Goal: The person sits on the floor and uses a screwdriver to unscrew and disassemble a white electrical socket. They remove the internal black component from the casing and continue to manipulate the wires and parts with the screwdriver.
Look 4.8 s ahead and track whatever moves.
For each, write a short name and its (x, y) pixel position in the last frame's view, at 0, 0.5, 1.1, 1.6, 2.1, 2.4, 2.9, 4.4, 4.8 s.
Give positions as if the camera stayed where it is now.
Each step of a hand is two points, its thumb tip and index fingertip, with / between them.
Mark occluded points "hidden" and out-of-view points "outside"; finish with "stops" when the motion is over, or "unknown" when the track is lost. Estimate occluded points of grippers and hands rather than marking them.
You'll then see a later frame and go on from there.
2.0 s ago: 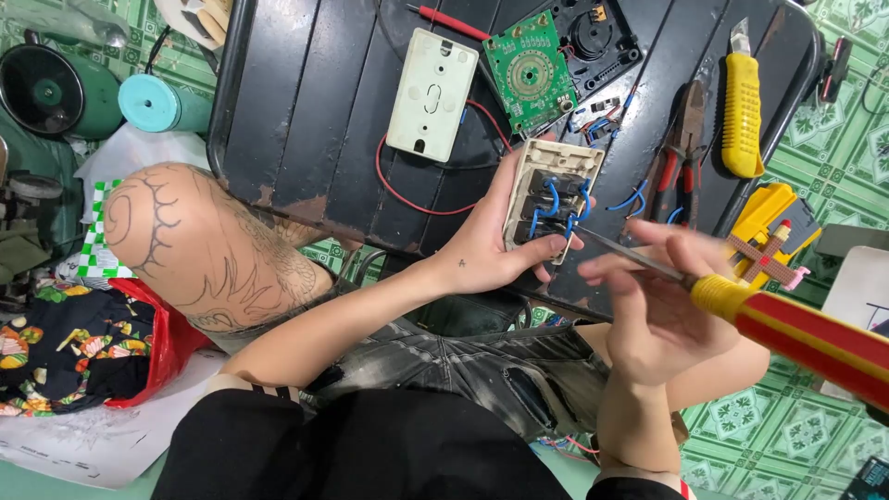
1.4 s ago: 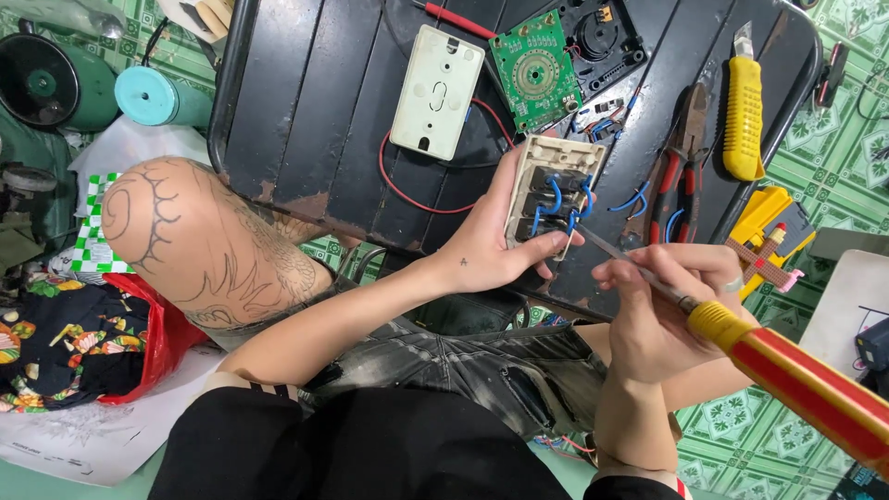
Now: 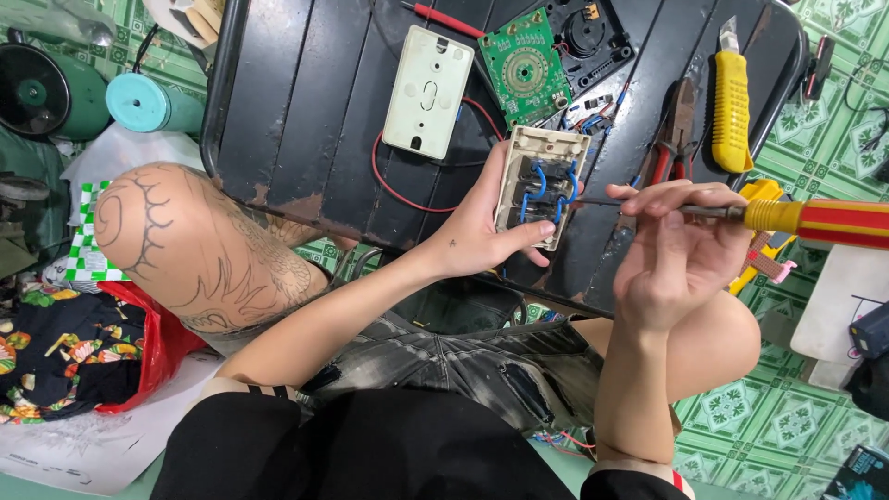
white electrical socket with blue wires: (542, 186) (539, 182) (539, 173) (536, 175) (530, 169) (536, 177) (544, 189) (536, 183) (536, 181)
red and yellow screwdriver: (771, 215) (782, 254) (685, 327) (688, 306) (683, 318) (684, 302) (683, 316) (700, 257) (709, 272)
left hand: (553, 227)/(545, 152) (552, 221)/(537, 147) (545, 233)/(529, 137) (550, 230)/(522, 134) (543, 216)/(515, 125) (547, 224)/(530, 134) (553, 235)/(540, 150) (555, 233)/(522, 137) (557, 232)/(522, 136)
right hand: (672, 208)/(696, 203) (674, 229)/(714, 227) (597, 245)/(617, 265) (585, 233)/(611, 255) (594, 249)/(609, 267) (584, 254)/(610, 248) (578, 253)/(607, 257) (603, 225)/(632, 206) (602, 229)/(632, 221)

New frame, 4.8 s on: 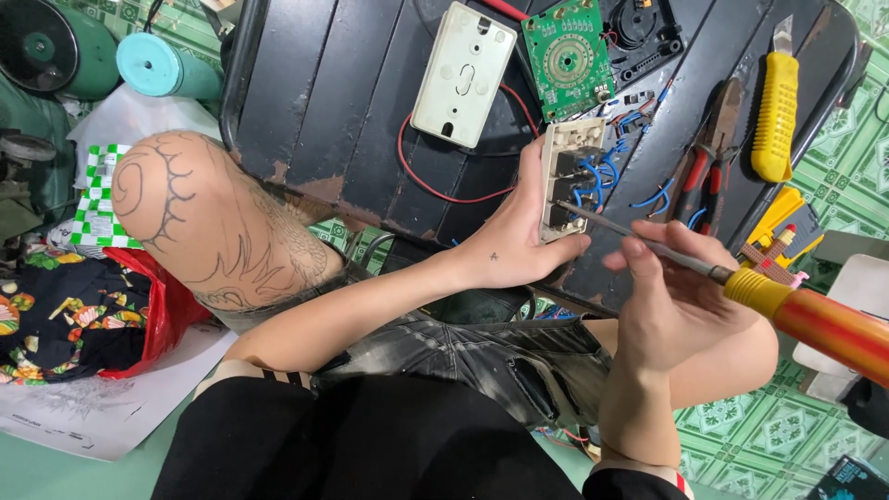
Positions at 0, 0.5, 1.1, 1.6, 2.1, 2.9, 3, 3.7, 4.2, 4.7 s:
white electrical socket with blue wires: (572, 179) (575, 181) (578, 188) (574, 182) (570, 152) (613, 200) (617, 196) (613, 196) (580, 189) (574, 182)
red and yellow screwdriver: (753, 290) (750, 292) (750, 287) (722, 324) (851, 330) (843, 240) (789, 219) outside (791, 358) (760, 356)
left hand: (590, 235)/(561, 130) (591, 235)/(566, 132) (598, 243)/(576, 138) (590, 241)/(564, 133) (568, 207)/(561, 104) (595, 241)/(659, 142) (605, 249)/(654, 121) (620, 246)/(610, 93) (566, 215)/(573, 109) (565, 209)/(563, 107)
right hand: (639, 235)/(673, 230) (639, 244)/(685, 218) (641, 255)/(677, 219) (607, 242)/(629, 237) (801, 297)/(763, 284) (737, 242)/(732, 255) (699, 234)/(691, 261) outside/(782, 352) (704, 293)/(682, 276) (683, 284)/(659, 263)

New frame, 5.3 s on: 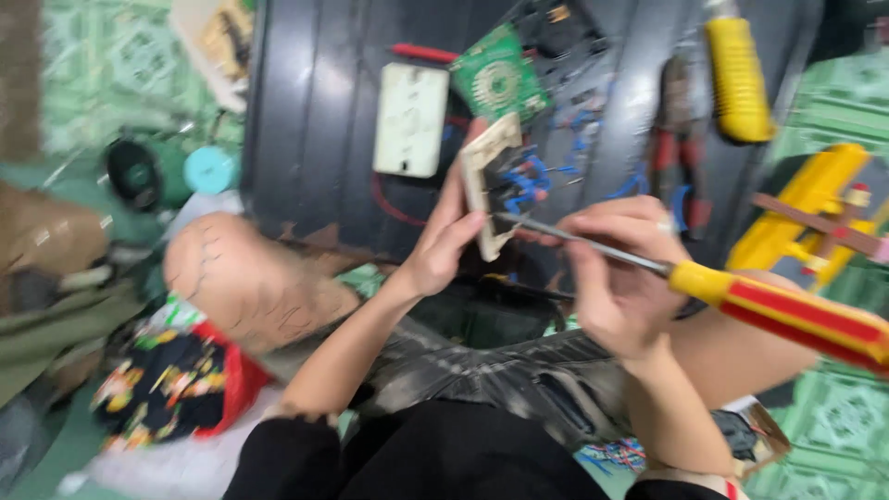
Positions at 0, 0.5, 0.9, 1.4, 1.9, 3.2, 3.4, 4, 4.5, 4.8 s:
red and yellow screwdriver: (702, 283) (696, 234) (706, 221) (739, 209) (735, 206) (606, 212) (596, 193) (600, 164) (747, 288) (703, 344)
left hand: (482, 209)/(479, 126) (482, 207)/(474, 130) (489, 210)/(481, 134) (491, 216)/(476, 137) (485, 211)/(473, 133) (510, 226)/(484, 144) (513, 224)/(486, 142) (461, 189)/(495, 146) (462, 183)/(500, 131) (492, 230)/(503, 160)
right hand: (579, 232)/(577, 229) (577, 221)/(585, 196) (579, 223)/(598, 192) (614, 206)/(646, 181) (619, 201)/(673, 154) (541, 222)/(539, 219) (531, 215)/(535, 221) (561, 196)/(566, 202) (729, 278)/(714, 233) (632, 280)/(650, 249)

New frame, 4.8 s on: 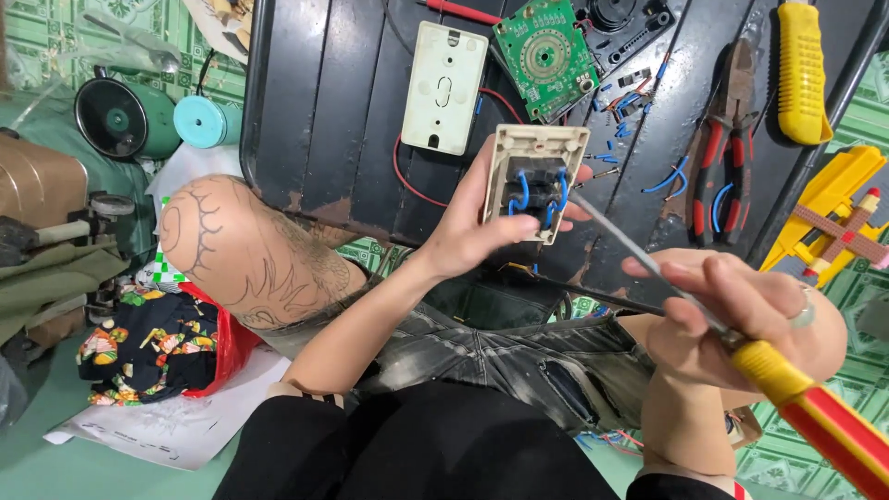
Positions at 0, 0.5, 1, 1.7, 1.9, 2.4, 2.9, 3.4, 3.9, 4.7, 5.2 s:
white electrical socket with blue wires: (535, 182) (525, 185) (524, 184) (525, 193) (532, 198) (526, 197) (530, 201) (531, 202) (530, 203) (522, 196) (517, 187)
red and yellow screwdriver: (764, 368) (685, 351) (686, 323) (702, 258) (706, 288) (702, 299) (716, 287) (722, 276) (724, 268) (711, 288) (727, 281)
left hand: (538, 223)/(552, 143) (536, 202)/(519, 132) (537, 198)/(516, 133) (539, 201)/(521, 146) (545, 210)/(527, 147) (541, 208)/(519, 149) (542, 211)/(518, 143) (544, 214)/(523, 144) (545, 212)/(526, 153) (535, 205)/(514, 144) (527, 196)/(503, 131)
right hand: (688, 291)/(713, 259) (632, 270)/(640, 249) (588, 255)/(630, 258) (618, 224)/(626, 209) (601, 222)/(638, 219) (607, 225)/(640, 229) (600, 221)/(646, 214) (612, 227)/(670, 199) (619, 226)/(650, 199) (617, 237)/(651, 209) (608, 227)/(656, 183)

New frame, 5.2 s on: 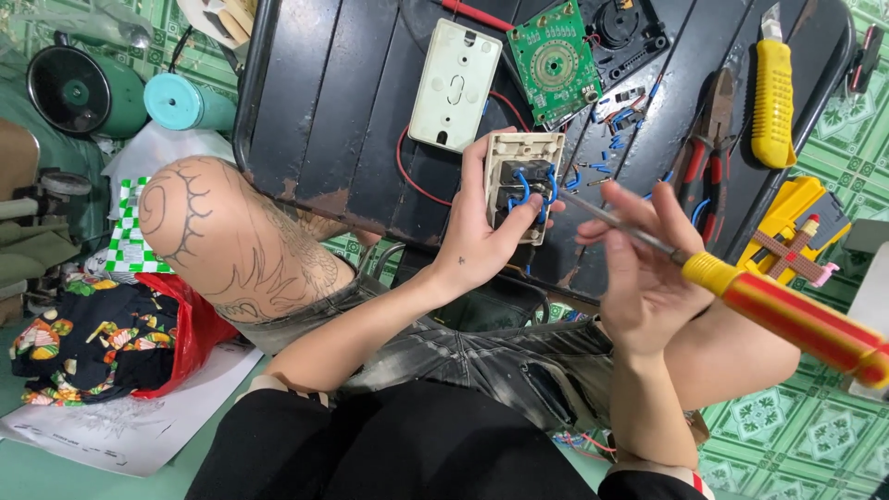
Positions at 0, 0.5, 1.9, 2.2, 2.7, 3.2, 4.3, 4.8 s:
white electrical socket with blue wires: (522, 186) (528, 189) (535, 213) (537, 219) (535, 206) (541, 173) (540, 194) (536, 192)
red and yellow screwdriver: (722, 281) (715, 291) (601, 206) (599, 197) (588, 179) (589, 152) (772, 316) (710, 334)
left hand: (533, 196)/(511, 131) (544, 199)/(523, 133) (551, 243)/(542, 147) (542, 241)/(550, 158) (541, 235)/(538, 140) (540, 203)/(540, 121) (545, 209)/(537, 134) (542, 209)/(532, 135)
right hand: (611, 228)/(661, 187) (601, 218)/(630, 190) (570, 213)/(586, 230) (565, 222)/(582, 223) (557, 212)/(589, 255) (560, 186)/(564, 186) (699, 273)/(661, 259) (629, 268)/(624, 243)

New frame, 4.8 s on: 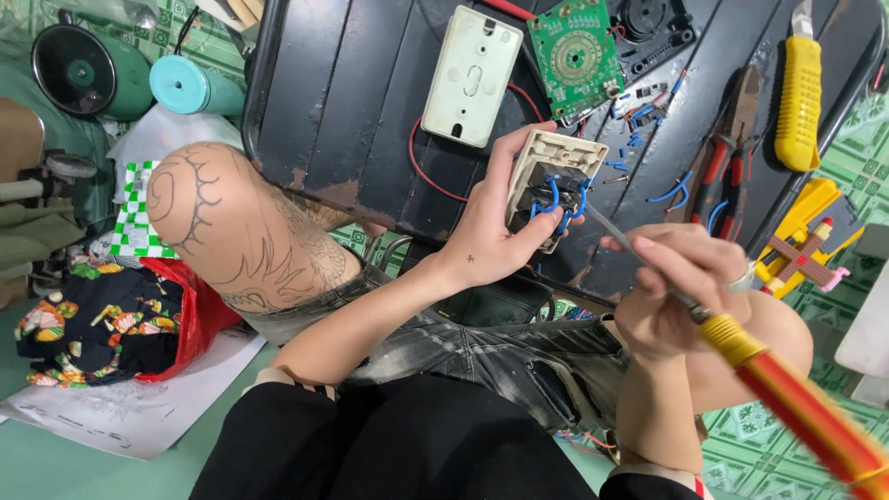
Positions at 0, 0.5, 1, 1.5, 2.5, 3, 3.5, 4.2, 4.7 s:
white electrical socket with blue wires: (554, 190) (548, 184) (551, 188) (555, 152) (564, 185) (572, 187) (574, 184) (569, 182) (567, 178)
red and yellow screwdriver: (733, 344) (725, 329) (743, 297) (799, 232) (803, 214) (853, 272) (744, 340) (722, 324) (725, 314)
left hand: (560, 208)/(552, 130) (550, 207)/(542, 126) (554, 207)/(549, 132) (545, 189)/(560, 115) (568, 194)/(571, 139) (581, 206)/(577, 144) (562, 206)/(567, 126) (568, 208)/(562, 127) (570, 211)/(563, 128)
right hand: (651, 273)/(646, 246) (634, 247)/(664, 232) (648, 249)/(667, 227) (705, 201)/(729, 178) (711, 190)/(714, 188) (761, 236)/(773, 240) (659, 259)/(663, 263) (620, 248)/(643, 259) (613, 240)/(648, 248)

